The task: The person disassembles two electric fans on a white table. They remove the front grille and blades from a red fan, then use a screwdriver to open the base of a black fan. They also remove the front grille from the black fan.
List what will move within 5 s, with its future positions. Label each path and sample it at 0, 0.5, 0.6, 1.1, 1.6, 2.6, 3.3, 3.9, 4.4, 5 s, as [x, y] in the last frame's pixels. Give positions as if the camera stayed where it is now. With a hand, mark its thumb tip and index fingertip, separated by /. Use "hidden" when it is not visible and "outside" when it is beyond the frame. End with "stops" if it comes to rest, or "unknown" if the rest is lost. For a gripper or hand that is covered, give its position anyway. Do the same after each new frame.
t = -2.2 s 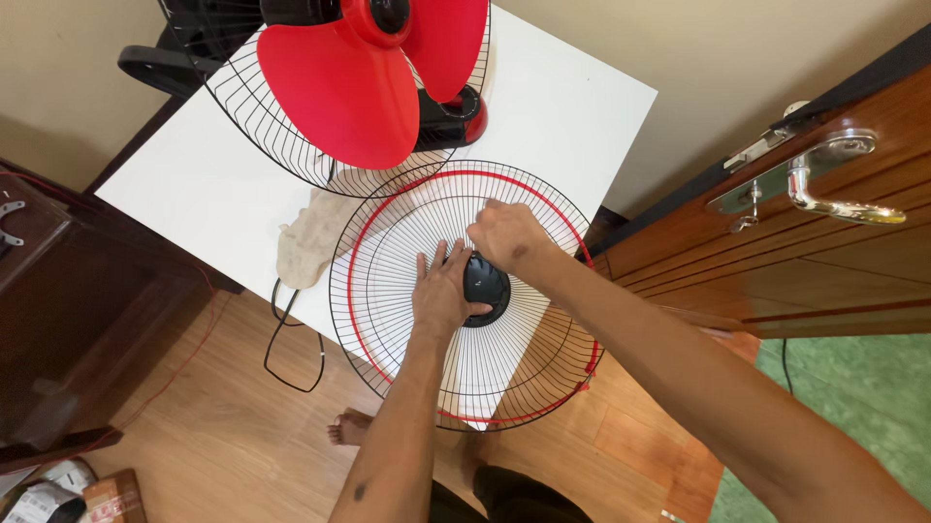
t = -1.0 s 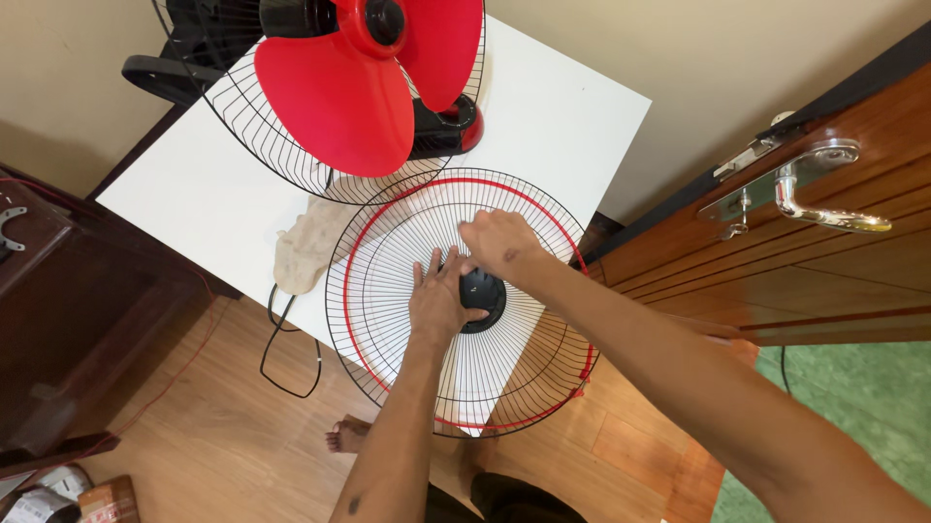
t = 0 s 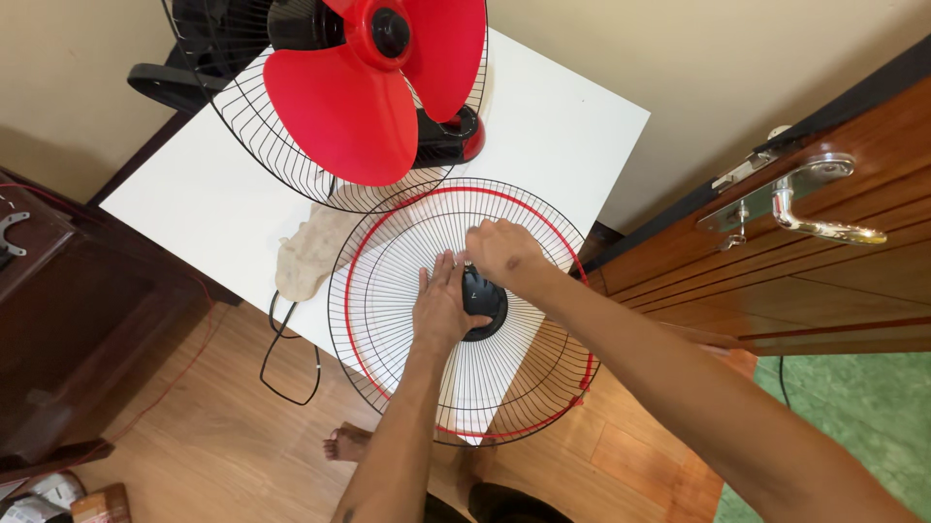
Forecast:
black wire front grille: [465, 309] [467, 314] [466, 318] [465, 318] [467, 310] [446, 288] [402, 317] [422, 313] [482, 304] [494, 318]
round black grille cap: [474, 307] [476, 309] [475, 312] [474, 312] [475, 307] [474, 315] [474, 313] [608, 281] [515, 300] [499, 321]
yellow-handled screwdriver: [468, 261] hidden hidden hidden [496, 275] [650, 281] [548, 308] [696, 323] [599, 315] [522, 325]
left hand: [487, 326]/[460, 254] [463, 280]/[467, 267] [465, 281]/[468, 269] [466, 273]/[460, 271] [475, 314]/[464, 283] [332, 360]/[314, 344] [276, 401]/[260, 388] [309, 375]/[291, 365] [380, 357]/[365, 345] [380, 364]/[351, 340]
right hand: [465, 259]/[486, 252] [463, 261]/[487, 254] [480, 264]/[484, 261] [478, 265]/[481, 258] [492, 264]/[520, 274] [619, 265]/[599, 281] [524, 315]/[527, 320] [630, 311]/[655, 323] [549, 321]/[573, 332] [526, 329]/[540, 329]

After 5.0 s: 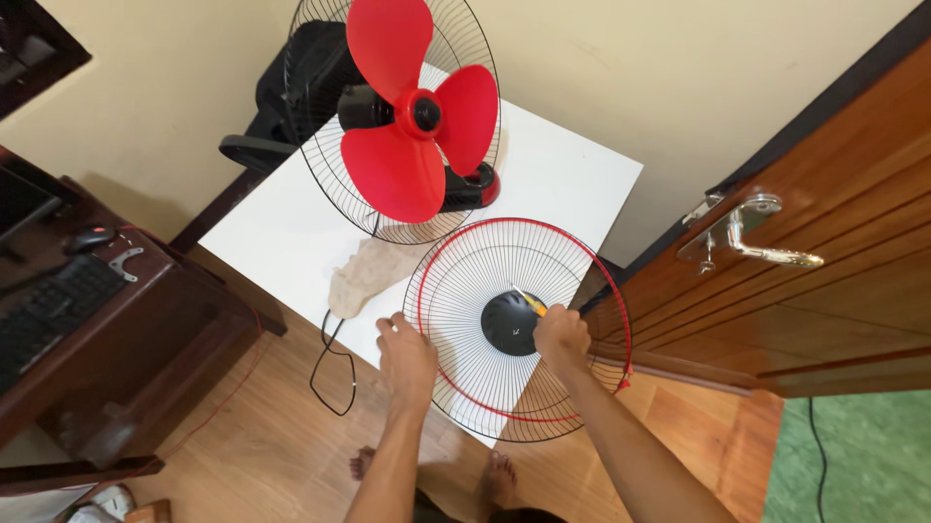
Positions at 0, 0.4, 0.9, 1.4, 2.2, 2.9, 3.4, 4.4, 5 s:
yellow-handled screwdriver: [534, 304] [511, 248] [378, 133] [452, 230] [436, 241] stops
red three-blade propeller: [416, 116] [416, 116] [416, 116] [416, 116] [416, 107] [414, 110] [406, 102] stops
black blade nut: [426, 113] [426, 113] [426, 113] [426, 113] [428, 110] [425, 109] [428, 118] [425, 116] [447, 133]
left hand: [420, 336]/[399, 316] [418, 266]/[419, 252] [268, 100]/[257, 74] [380, 131]/[380, 106] [374, 63]/[377, 78] [375, 64]/[376, 89] [369, 62]/[372, 83] [367, 61]/[372, 84] [380, 69]/[379, 80]
right hand: [538, 319]/[550, 321] [490, 259]/[511, 280] [413, 144]/[417, 173] [460, 250]/[470, 258] [420, 98]/[438, 118] [418, 111]/[435, 103] [435, 87]/[442, 122] [429, 95]/[456, 80] [462, 113]/[441, 113]

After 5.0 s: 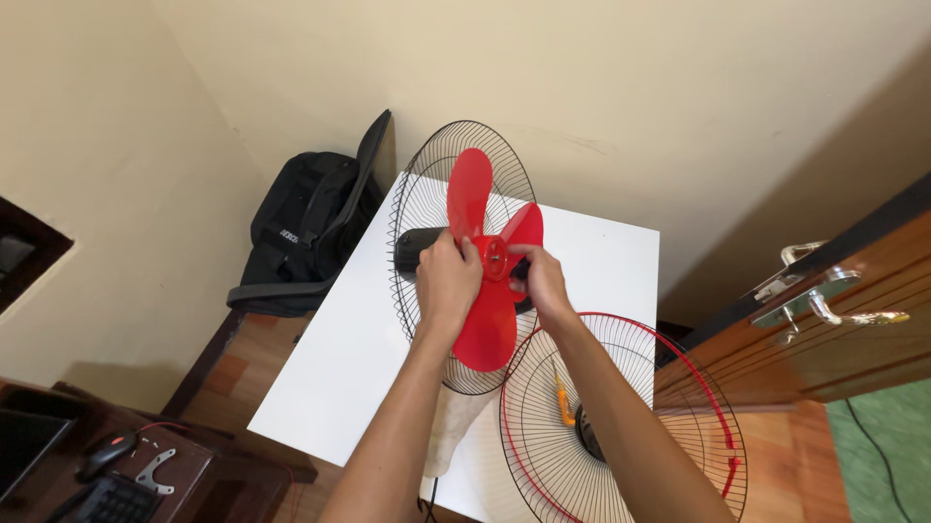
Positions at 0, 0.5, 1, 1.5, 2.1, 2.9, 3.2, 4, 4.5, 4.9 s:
red three-blade propeller: [487, 257] [484, 251] [483, 254] [486, 255] [567, 276] [617, 417] [606, 415] stops
black blade nut: [519, 269] [518, 284] [515, 284] [515, 289] hidden hidden [620, 384] [610, 401] [604, 411] [604, 411]
black fan body with rear grille: [415, 251] [415, 251] [415, 251] [415, 251] [415, 251] [415, 251] [415, 251] [420, 233] [387, 206] [380, 224]
left hand: [471, 241]/[464, 247] [480, 260]/[466, 243] [480, 248]/[477, 244] [483, 249]/[475, 243] [559, 268]/[554, 265] [584, 386]/[571, 359] [581, 362]/[579, 348] [382, 225]/[356, 192] [354, 184]/[343, 170] [358, 185]/[375, 195]
right hand: [536, 250]/[510, 252] [502, 249]/[505, 274] [499, 254]/[488, 263] [497, 258]/[488, 265] [584, 280]/[580, 295] [631, 408]/[661, 419] [608, 382]/[639, 381] [464, 243]/[464, 246] [434, 207]/[439, 224] [434, 221]/[434, 226]

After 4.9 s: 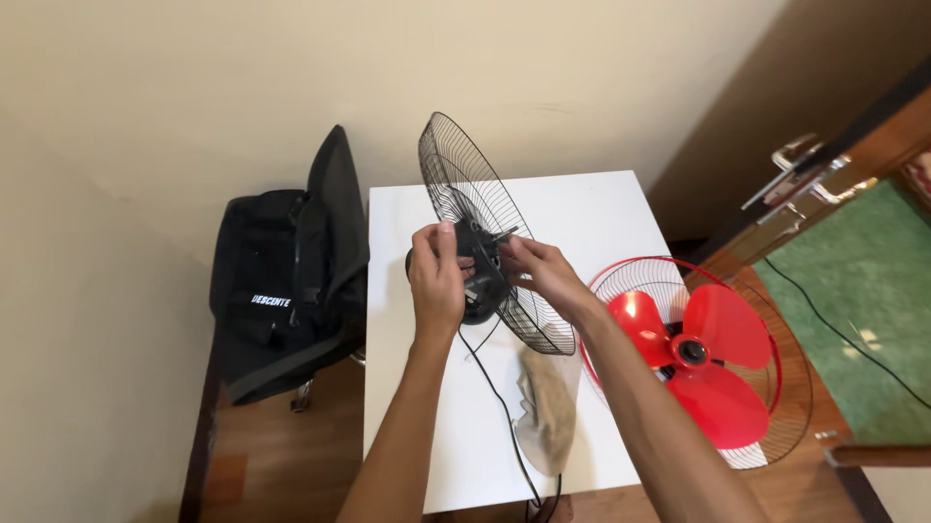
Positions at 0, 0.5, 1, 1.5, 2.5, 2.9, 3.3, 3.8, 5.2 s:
yellow-handled screwdriver: hidden hidden hidden hidden hidden hidden hidden [660, 364] [505, 348]
black fan body with rear grille: [471, 264] [475, 255] [476, 229] [499, 197] [504, 219] [504, 219] [504, 219] [504, 219] [492, 231]
left hand: [443, 230]/[450, 233] [456, 263]/[421, 248] [468, 248]/[421, 221] [515, 193]/[461, 169] [556, 250]/[541, 220] [584, 377]/[587, 358] [612, 407]/[614, 391] [581, 353]/[588, 338] [499, 327]/[496, 292]
right hand: [519, 237]/[504, 241] [510, 319]/[512, 294] [557, 242]/[568, 230] [597, 179]/[609, 177] [574, 295]/[569, 295] [635, 360]/[637, 357] [653, 371]/[660, 361] [645, 362]/[651, 373] [508, 357]/[515, 358]

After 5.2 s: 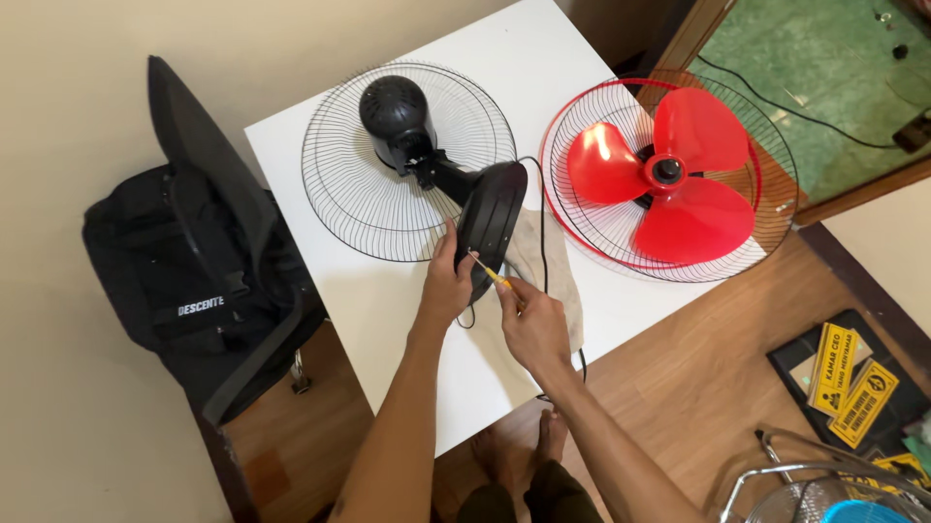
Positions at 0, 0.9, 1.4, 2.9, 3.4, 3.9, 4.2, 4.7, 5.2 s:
yellow-handled screwdriver: [498, 279] [506, 283] [501, 280] [521, 294] [521, 293] [531, 294] [530, 299] [529, 305] [524, 293]
black fan body with rear grille: [415, 148] [412, 147] [411, 150] [429, 169] [425, 175] [425, 174] [425, 175] [427, 180] [428, 184]
left hand: [472, 254]/[451, 218] [473, 252]/[453, 215] [473, 257]/[453, 219] [486, 268]/[467, 233] [484, 269]/[464, 233] [486, 269]/[465, 234] [484, 269]/[462, 233] [487, 271]/[465, 238] [486, 276]/[482, 259]
right hand: [500, 284]/[506, 281] [503, 280]/[506, 283] [498, 288]/[503, 278] [516, 302]/[521, 280] [518, 303]/[523, 278] [525, 286]/[521, 291] [518, 302]/[525, 276] stops

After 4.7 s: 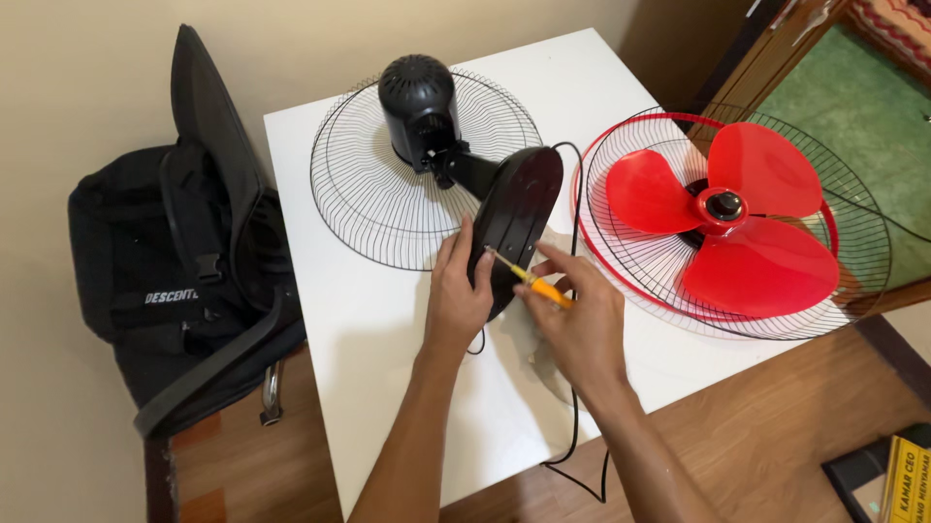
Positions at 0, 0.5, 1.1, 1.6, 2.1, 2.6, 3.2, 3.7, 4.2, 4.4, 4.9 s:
yellow-handled screwdriver: [534, 282] [529, 271] [550, 288] [537, 312] [498, 331] [494, 328] [485, 316] [492, 318] [494, 322] [488, 312] [484, 317]
left hand: [488, 252]/[466, 210] [486, 252]/[483, 228] [496, 247]/[484, 250] [453, 332]/[445, 327] [440, 321]/[434, 296] [458, 305]/[441, 281] [458, 306]/[444, 283] [457, 305]/[444, 281] stops
right hand: [520, 285]/[536, 247] [526, 286]/[532, 259] [535, 285]/[544, 288] [525, 313]/[534, 317] [492, 333]/[497, 323] [487, 331]/[490, 318] [489, 324]/[490, 320] [484, 324]/[490, 309] [477, 319]/[488, 301] [497, 309]/[500, 319] [479, 320]/[483, 306]

